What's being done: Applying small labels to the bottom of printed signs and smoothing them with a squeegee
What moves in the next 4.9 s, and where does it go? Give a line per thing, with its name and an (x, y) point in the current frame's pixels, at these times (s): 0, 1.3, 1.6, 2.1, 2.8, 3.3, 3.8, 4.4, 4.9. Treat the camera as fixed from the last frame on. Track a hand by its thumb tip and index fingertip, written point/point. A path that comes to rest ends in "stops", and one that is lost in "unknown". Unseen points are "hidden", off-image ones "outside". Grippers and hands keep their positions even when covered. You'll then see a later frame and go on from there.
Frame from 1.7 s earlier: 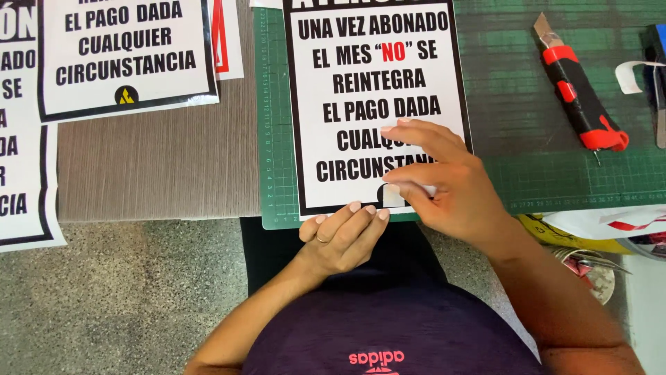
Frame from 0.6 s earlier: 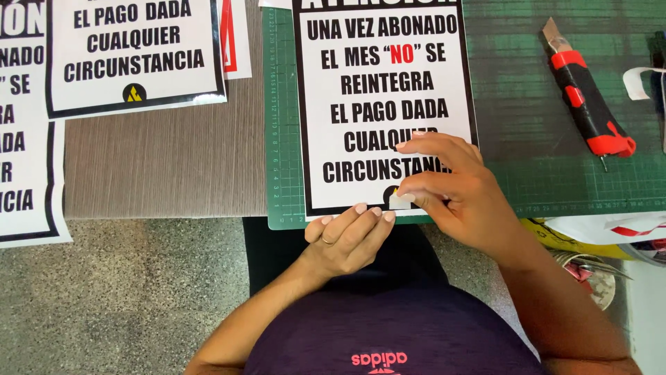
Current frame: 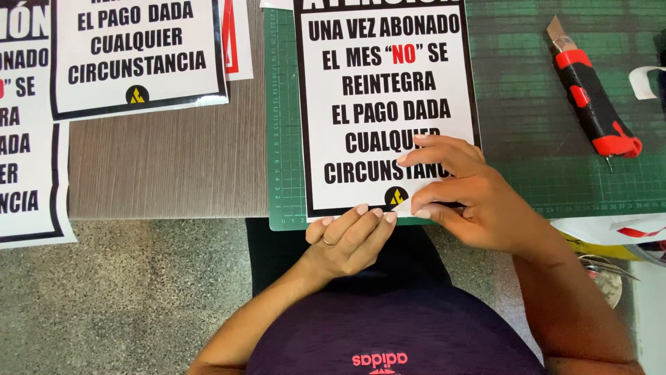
black and white ATENCIÓN sign: (387, 92) (398, 99) (381, 111) (357, 137) (57, 40) (85, 54) stops
small piece of transfer tape: (404, 207) (575, 128) (553, 135) (499, 130) (544, 130) (545, 138) outside (335, 80) outside
white label backing strip: (642, 81) (642, 81) (642, 81) (642, 81) (642, 81) (642, 81) (651, 62) (386, 157) (381, 112)
left hand: (386, 225)/(392, 218) (314, 233)/(320, 234) (290, 220)/(324, 237) (262, 223)/(279, 182) outside (0, 51)/(4, 54) (169, 107)/(147, 41) (327, 157)/(342, 135) (351, 136)/(365, 133)
right hand: (419, 207)/(412, 213) (469, 205)/(568, 142) (456, 221)/(550, 147) (432, 223)/(501, 140) (482, 206)/(555, 143) (501, 202)/(570, 149) (607, 69)/outside (388, 142)/(349, 72) (392, 57)/outside

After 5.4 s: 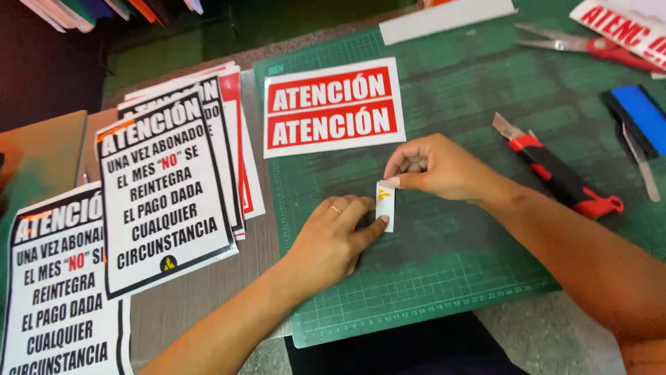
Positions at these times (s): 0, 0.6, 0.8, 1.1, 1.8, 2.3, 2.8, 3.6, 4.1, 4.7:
blue squeegee: (639, 120) (639, 120) (639, 120) (639, 120) (639, 120) (639, 120) (639, 120) (634, 104) (542, 134) (406, 178)
small piece of transfer tape: (390, 182) (387, 192) (388, 192) (384, 191) (382, 199) (382, 200) (382, 194) (386, 206) stops
white label backing strip: (385, 206) (381, 208) (381, 208) (380, 209) (380, 213) (382, 214) (381, 215) (386, 212) (386, 217) (383, 220)
left hand: (370, 233)/(383, 225) (367, 227)/(384, 223) (366, 227)/(383, 224) (365, 230)/(381, 225) (369, 231)/(384, 225) (369, 230)/(383, 229) (365, 229)/(382, 229) (366, 243)/(397, 223) (376, 244)/(392, 232) (374, 245)/(392, 232)
right hand: (386, 184)/(385, 177) (389, 203)/(389, 180) (391, 205)/(386, 175) (389, 192)/(375, 163) (392, 195)/(371, 172) (387, 197)/(367, 170) (386, 188)/(379, 168) (607, 118)/(652, 82) unknown

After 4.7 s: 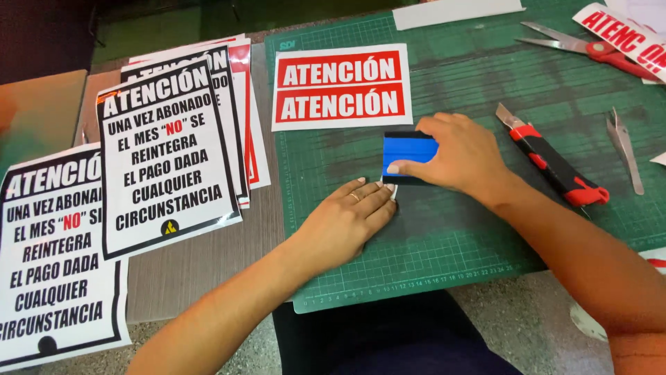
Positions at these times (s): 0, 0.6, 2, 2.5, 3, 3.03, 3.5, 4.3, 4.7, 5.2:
blue squeegee: (410, 157) (408, 151) (405, 148) (558, 65) (558, 100) stops
small piece of transfer tape: (392, 179) (392, 179) (392, 179) (392, 179) (392, 180) (389, 180) (389, 172) (377, 161) stops
white label backing strip: (390, 189) (388, 189) (388, 186) (390, 184) (386, 191) (383, 189) (383, 178) (371, 143) (370, 146) (365, 148)
left hand: (376, 219)/(393, 207) (378, 219)/(392, 208) (376, 219)/(393, 207) (373, 218)/(390, 206) (374, 198)/(380, 179) (375, 198)/(380, 173) (368, 183)/(369, 150) (375, 179)/(378, 170) (368, 174)/(372, 167) (365, 174)/(371, 169)
right hand: (394, 173)/(421, 139) (391, 162)/(426, 139) (389, 169)/(426, 146) (555, 56)/(593, 50) (406, 177)/(412, 146) (402, 183)/(406, 146) (388, 194)/(387, 149) (383, 167)/(379, 166) (381, 168)/(377, 169) (385, 164)/(379, 162)

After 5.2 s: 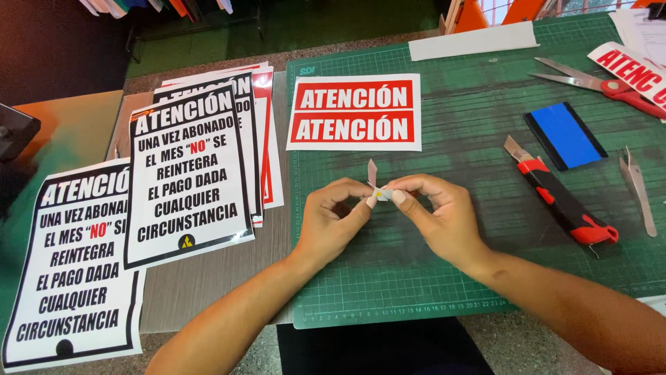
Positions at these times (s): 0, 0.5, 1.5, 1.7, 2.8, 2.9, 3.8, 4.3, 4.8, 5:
small piece of transfer tape: (383, 195) (386, 195) (382, 198) (379, 200) (385, 204) (386, 205) (383, 208) (385, 209) (384, 207) (401, 213)
white label backing strip: (373, 175) (372, 177) (377, 175) (375, 174) (373, 182) (372, 185) (380, 185) (370, 191) (368, 191) (386, 202)
left hand: (373, 199)/(378, 196) (374, 200)/(381, 198) (371, 200)/(379, 191) (369, 200)/(380, 190) (374, 204)/(385, 201) (375, 206)/(384, 203) (371, 209)/(382, 208) (375, 213)/(386, 212) (374, 215)/(386, 210) (367, 222)/(374, 218)
right hand: (392, 192)/(386, 189) (395, 192)/(388, 188) (386, 201)/(380, 199) (387, 199)/(378, 202) (393, 199)/(380, 199) (394, 200)/(383, 199) (386, 205)/(381, 193) (388, 207)/(386, 190) (389, 203)/(398, 196) (409, 210)/(407, 209)

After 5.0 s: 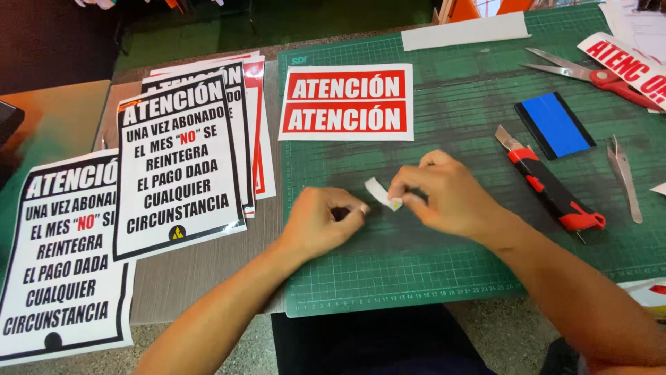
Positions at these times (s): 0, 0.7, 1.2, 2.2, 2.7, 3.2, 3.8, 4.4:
white label backing strip: (380, 192) (376, 198) (374, 197) (373, 195) (436, 129) hidden hidden hidden
left hand: (360, 212)/(367, 208) (371, 229)/(377, 229) (367, 235)/(386, 224) (367, 238)/(387, 223) (367, 237)/(387, 220) (371, 226)/(386, 213) (378, 203)/(378, 203) (381, 201)/(380, 197)
right hand: (402, 200)/(401, 198) (389, 206)/(391, 201) (390, 205)/(392, 198) (391, 199)/(387, 204) (478, 146)/(449, 146) unknown

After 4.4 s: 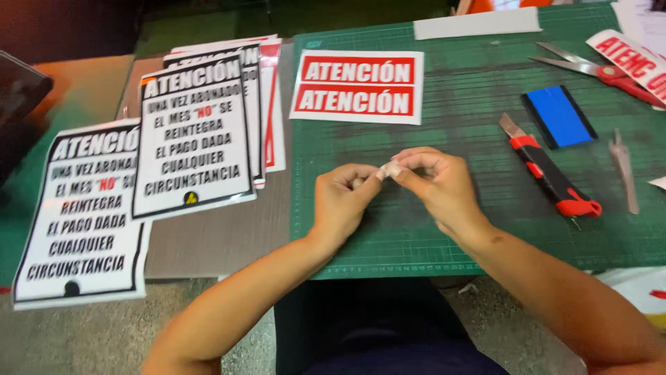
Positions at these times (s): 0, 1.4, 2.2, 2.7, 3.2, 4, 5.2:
black and white ATENCIÓN sign: (87, 210) outside (402, 173) stops
small piece of transfer tape: (388, 170) (417, 166) (440, 198) (407, 247) (405, 251) stops
left hand: (382, 176)/(381, 173) outside (438, 273)/(417, 240) (388, 242)/(393, 248) (391, 247)/(381, 263) (394, 252)/(382, 268) (399, 247)/(401, 248)
right hand: (391, 172)/(395, 168) (423, 162)/(414, 164) (445, 198)/(448, 197) (404, 241)/(417, 245) (409, 245)/(416, 249) (412, 248)/(415, 252) (419, 262)/(414, 278)

